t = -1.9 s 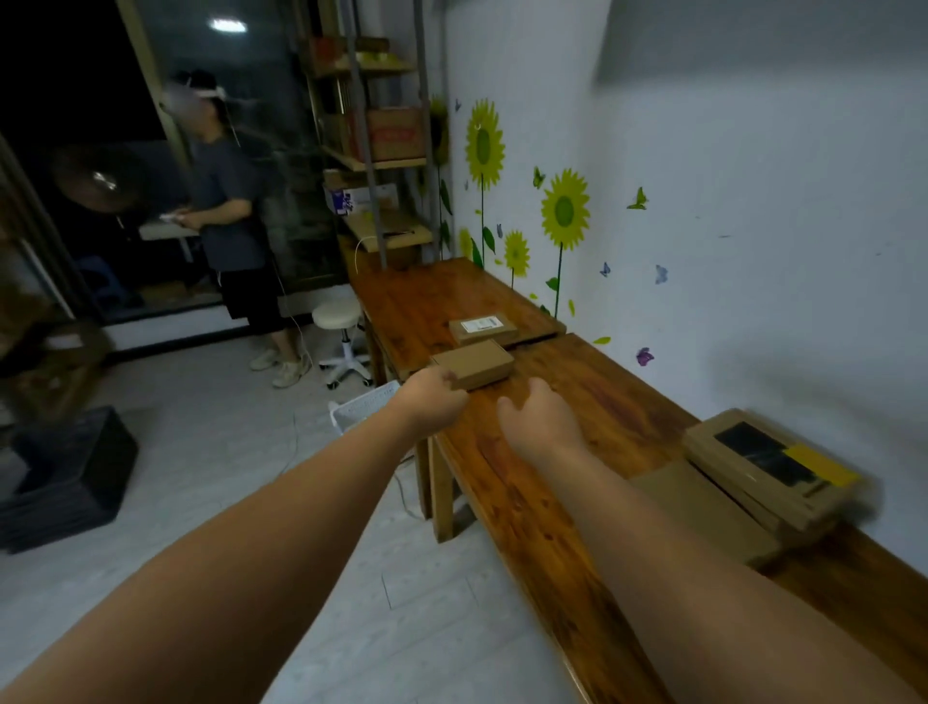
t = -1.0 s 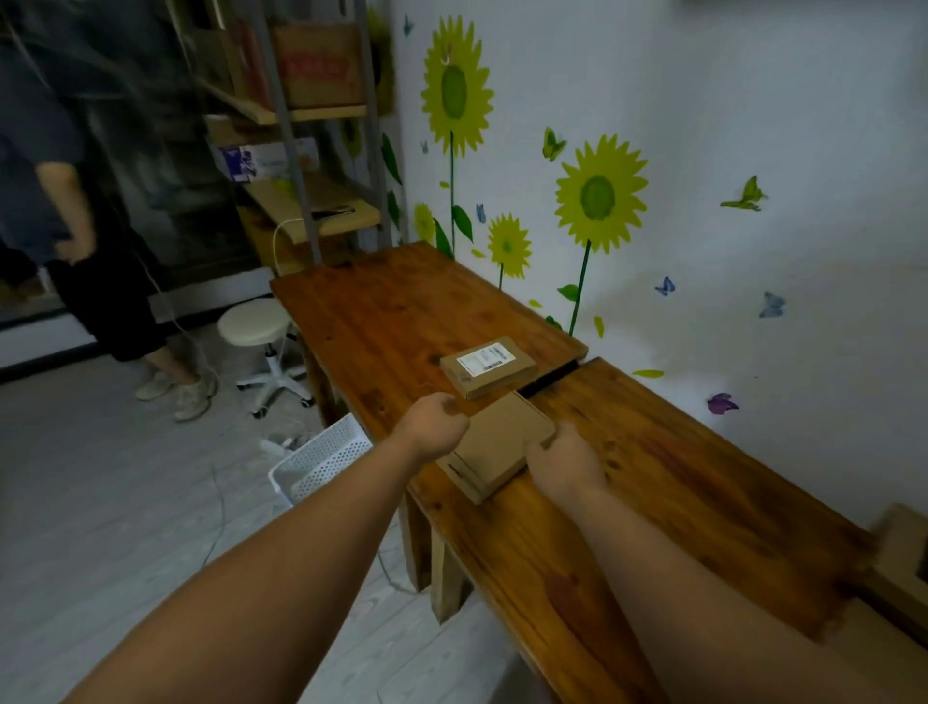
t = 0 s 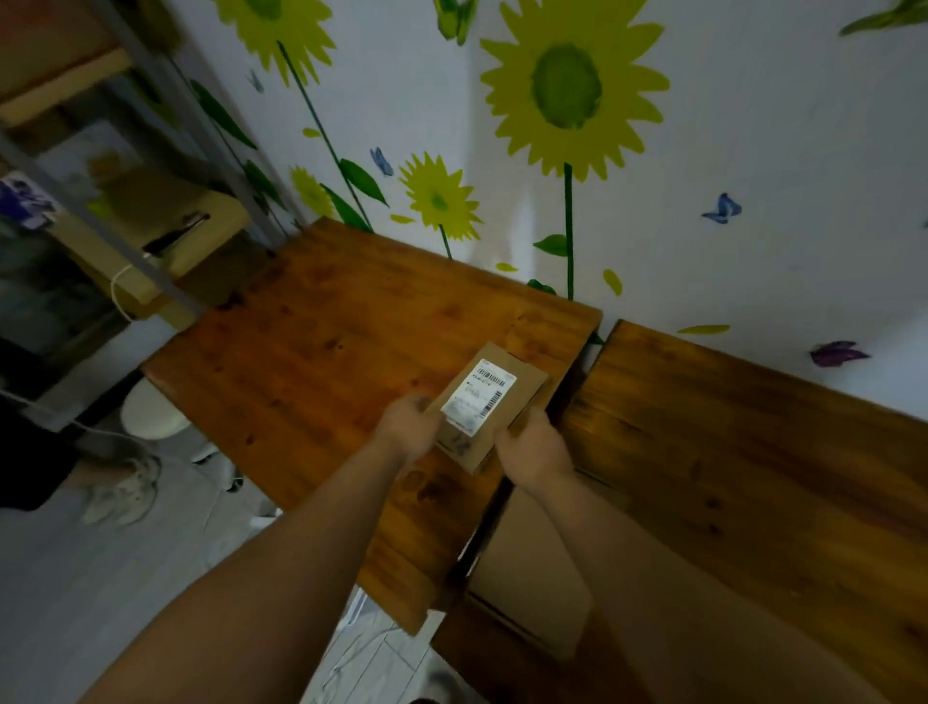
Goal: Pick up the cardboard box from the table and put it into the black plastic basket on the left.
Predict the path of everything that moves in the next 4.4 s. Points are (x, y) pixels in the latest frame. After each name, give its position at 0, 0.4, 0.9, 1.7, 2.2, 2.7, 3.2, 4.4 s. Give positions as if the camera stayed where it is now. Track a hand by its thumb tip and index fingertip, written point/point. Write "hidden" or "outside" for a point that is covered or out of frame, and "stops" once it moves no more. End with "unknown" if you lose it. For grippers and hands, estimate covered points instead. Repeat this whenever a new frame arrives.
flat cardboard box with white shipping label: (486, 405) (493, 412) (499, 405) (637, 347) (753, 318) (680, 326) (759, 297) (882, 482)
left hand: (443, 407)/(426, 393) (450, 395)/(438, 384) (449, 386)/(439, 391) (536, 303)/(559, 311) (625, 344)/(635, 347) (545, 278)/(566, 263) (552, 244)/(531, 213) (745, 432)/(727, 406)
right hand: (503, 426)/(518, 410) (490, 413)/(511, 413) (479, 421)/(492, 413) (608, 340)/(612, 348) (746, 353)/(748, 362) outside/(884, 329) outside/(825, 352) outside

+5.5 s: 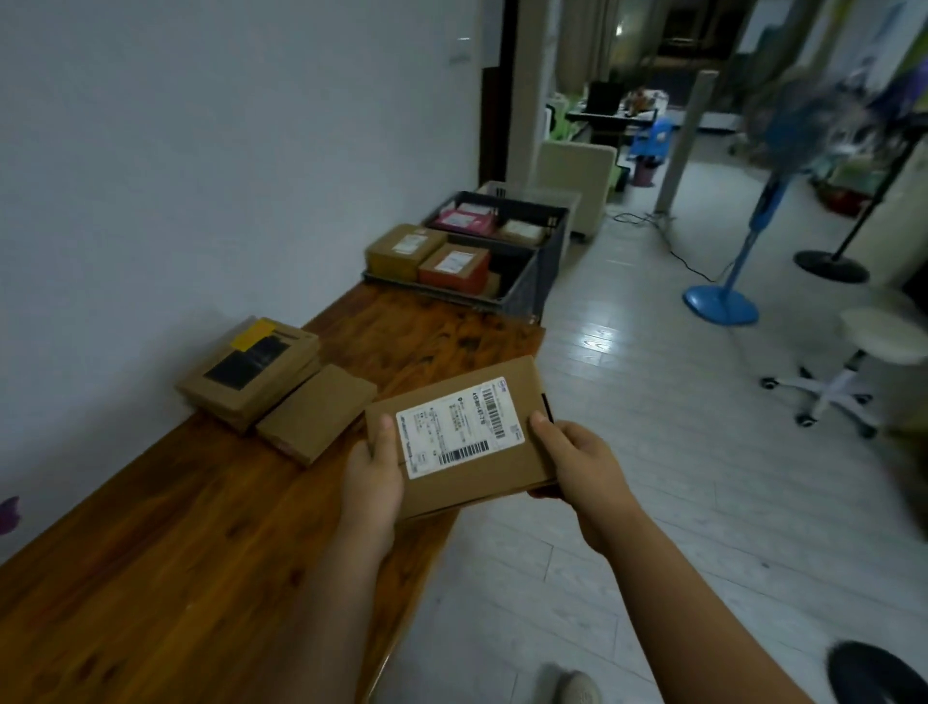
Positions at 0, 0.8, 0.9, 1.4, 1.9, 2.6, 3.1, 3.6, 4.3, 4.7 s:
flat cardboard box with white shipping label: (461, 437) (609, 286) (603, 269) (556, 212) (532, 190) (517, 224) (502, 232) (473, 227) (464, 236) (463, 245)
left hand: (384, 415)/(396, 439) (561, 265)/(564, 284) (558, 253)/(561, 269) (529, 206)/(524, 221) (507, 222)/(511, 220) (506, 244)/(511, 244) (510, 247)/(511, 248) (497, 231)/(494, 226) (480, 232)/(480, 233) (479, 254)/(479, 248)
right hand: (538, 411)/(528, 432) (649, 265)/(643, 284) (641, 250)/(637, 268) (580, 193)/(582, 203) (538, 181)/(539, 178) (515, 219)/(515, 223) (501, 231)/(502, 231) (474, 229)/(473, 228) (470, 236)/(468, 238) (477, 248)/(472, 253)

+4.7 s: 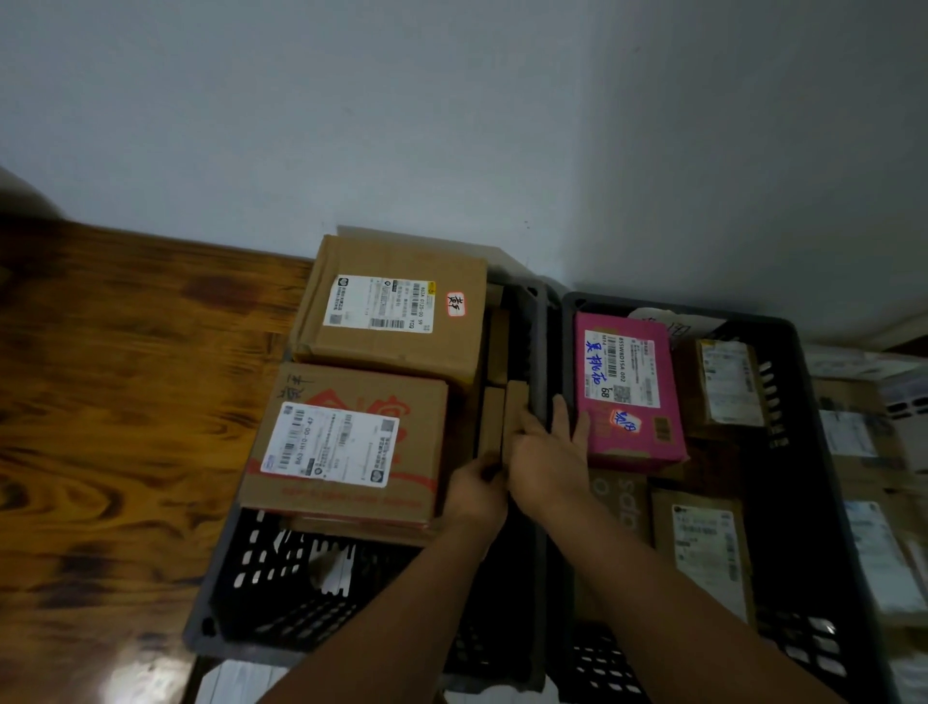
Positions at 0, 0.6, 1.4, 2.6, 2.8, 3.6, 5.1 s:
left hand: (503, 471)/(517, 464) (496, 484)/(523, 486) (355, 424)/(379, 407) unknown
right hand: (511, 459)/(511, 449) (510, 470)/(506, 440) (359, 399)/(375, 347) unknown

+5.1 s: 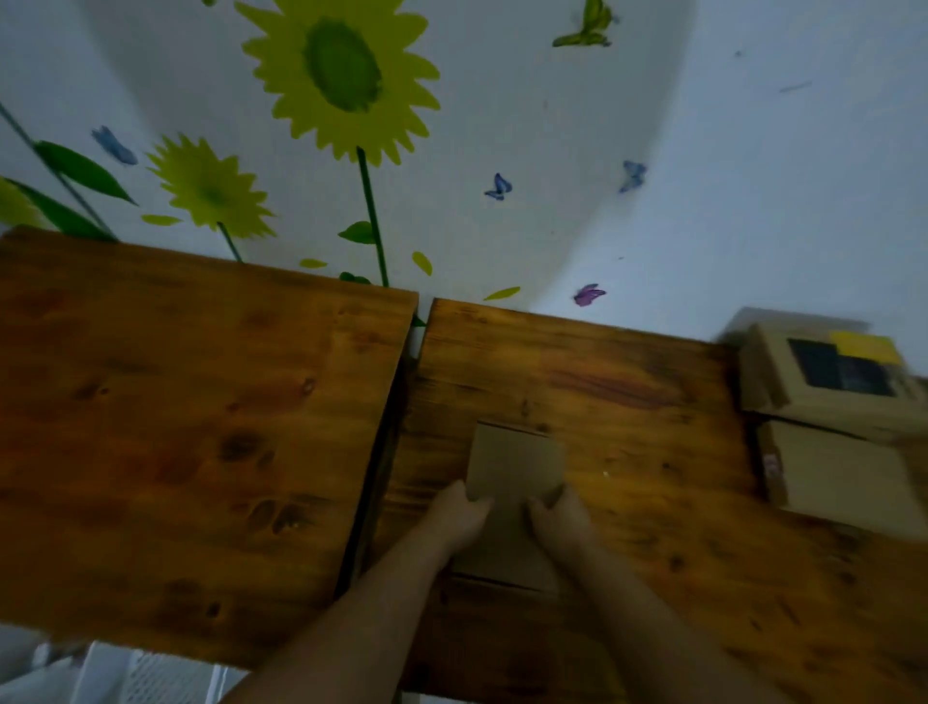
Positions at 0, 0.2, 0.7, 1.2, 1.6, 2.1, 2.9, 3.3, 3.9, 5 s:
flat cardboard box with label and handwriting: (509, 504) (513, 499) (560, 439) (675, 407) (764, 393) (721, 373) (732, 377) (728, 379) (877, 521) outside
left hand: (491, 490)/(480, 487) (488, 486)/(483, 479) (546, 393)/(516, 401) (664, 338)/(643, 348) (717, 361)/(683, 292) (778, 390)/(727, 328) (682, 350)/(690, 315) (654, 333)/(694, 361) (802, 449)/(823, 503) outside
right hand: (530, 500)/(550, 492) (535, 493)/(554, 485) (608, 436)/(617, 415) (750, 400)/(708, 393) (810, 384)/(798, 365) (809, 404)/(732, 386) (881, 418)/(770, 390) (852, 425)/(753, 403) outside/(906, 566) outside

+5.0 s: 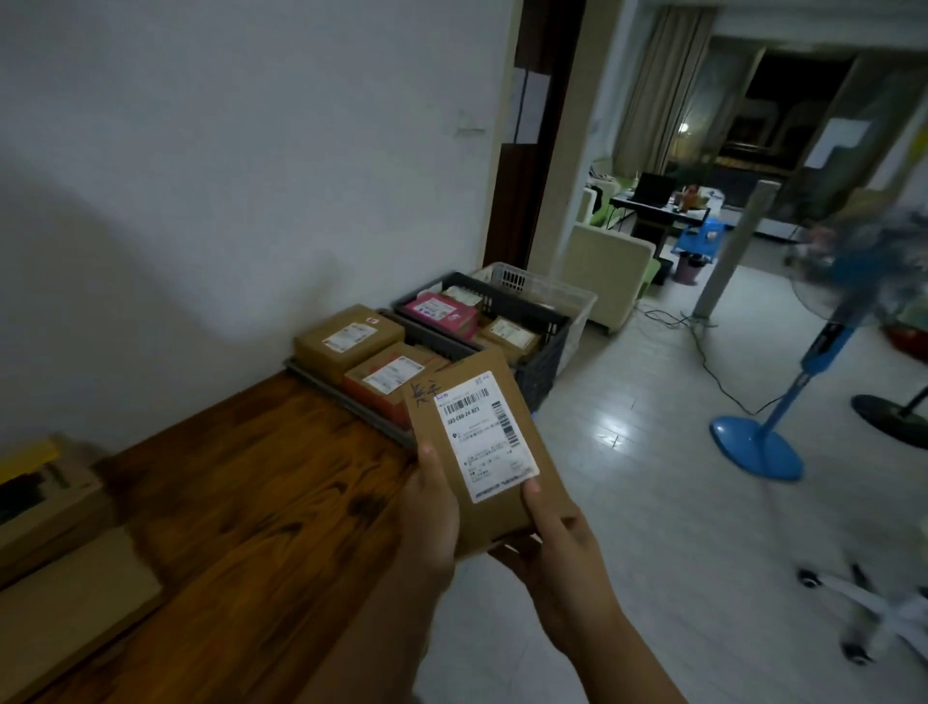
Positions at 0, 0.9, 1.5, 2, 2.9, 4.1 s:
flat cardboard box with label and handwriting: (486, 450) (528, 315) (508, 310) (481, 343) (454, 376) (470, 361)
left hand: (426, 442)/(447, 447) (501, 317)/(509, 333) (477, 385)/(480, 389) (461, 390)/(465, 393) (461, 390)/(467, 390) (456, 363)/(454, 367)
right hand: (529, 484)/(515, 478) (533, 324)/(536, 315) (501, 314)/(500, 311) (477, 348)/(486, 351) (456, 386)/(453, 379) (447, 341)/(454, 348)

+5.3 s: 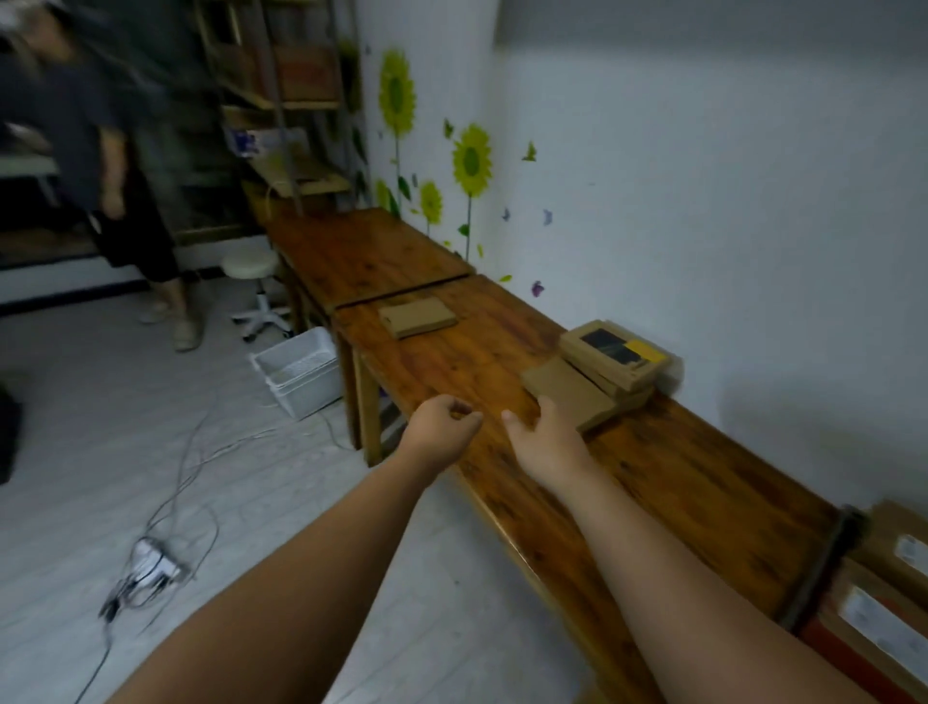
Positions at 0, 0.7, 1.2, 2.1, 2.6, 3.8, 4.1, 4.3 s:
flat brown cardboard box: (418, 316) (418, 316) (418, 316) (412, 314) (416, 323) (434, 210) (426, 198) (428, 199)
left hand: (481, 411)/(474, 411) (406, 319)/(402, 323) (378, 278)/(377, 283) (391, 285)/(389, 288) (406, 297)/(406, 305) (415, 194)/(430, 192) (417, 182)/(429, 183) (420, 188)/(430, 184)
right hand: (507, 406)/(543, 390) (445, 314)/(470, 314) (414, 286)/(442, 294) (422, 300)/(438, 318) (415, 314)/(424, 327) (421, 201)/(422, 193) (398, 185)/(423, 182) (405, 195)/(412, 184)

